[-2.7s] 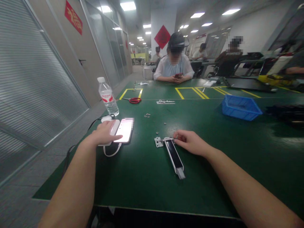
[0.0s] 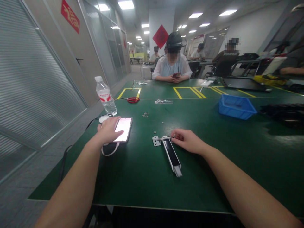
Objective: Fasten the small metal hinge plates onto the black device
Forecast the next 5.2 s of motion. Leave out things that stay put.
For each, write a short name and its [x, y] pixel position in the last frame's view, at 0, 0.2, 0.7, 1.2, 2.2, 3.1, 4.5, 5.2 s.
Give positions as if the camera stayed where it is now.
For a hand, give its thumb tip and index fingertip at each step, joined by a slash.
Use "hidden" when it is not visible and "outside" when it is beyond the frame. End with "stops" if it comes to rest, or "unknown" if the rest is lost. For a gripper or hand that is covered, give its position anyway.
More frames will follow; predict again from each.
left hand: [124, 131]/[121, 118] [146, 137]/[148, 128] [158, 143]/[159, 140] [158, 141]/[160, 141] [153, 135]/[153, 135] [155, 141]/[157, 141] stops

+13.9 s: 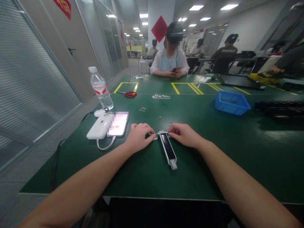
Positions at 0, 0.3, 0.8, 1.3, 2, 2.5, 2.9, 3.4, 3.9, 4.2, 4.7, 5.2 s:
tiny metal nut: [160, 117] [160, 117] [160, 117] [158, 116] [171, 120] [168, 128] hidden hidden hidden hidden hidden hidden
right hand: [170, 134]/[170, 135] [170, 135]/[170, 136] [169, 135]/[168, 133] [164, 120]/[156, 117] [172, 123]/[168, 120] [170, 133]/[167, 130] [170, 133]/[166, 134] [169, 135]/[165, 134] [169, 133]/[166, 134] stops

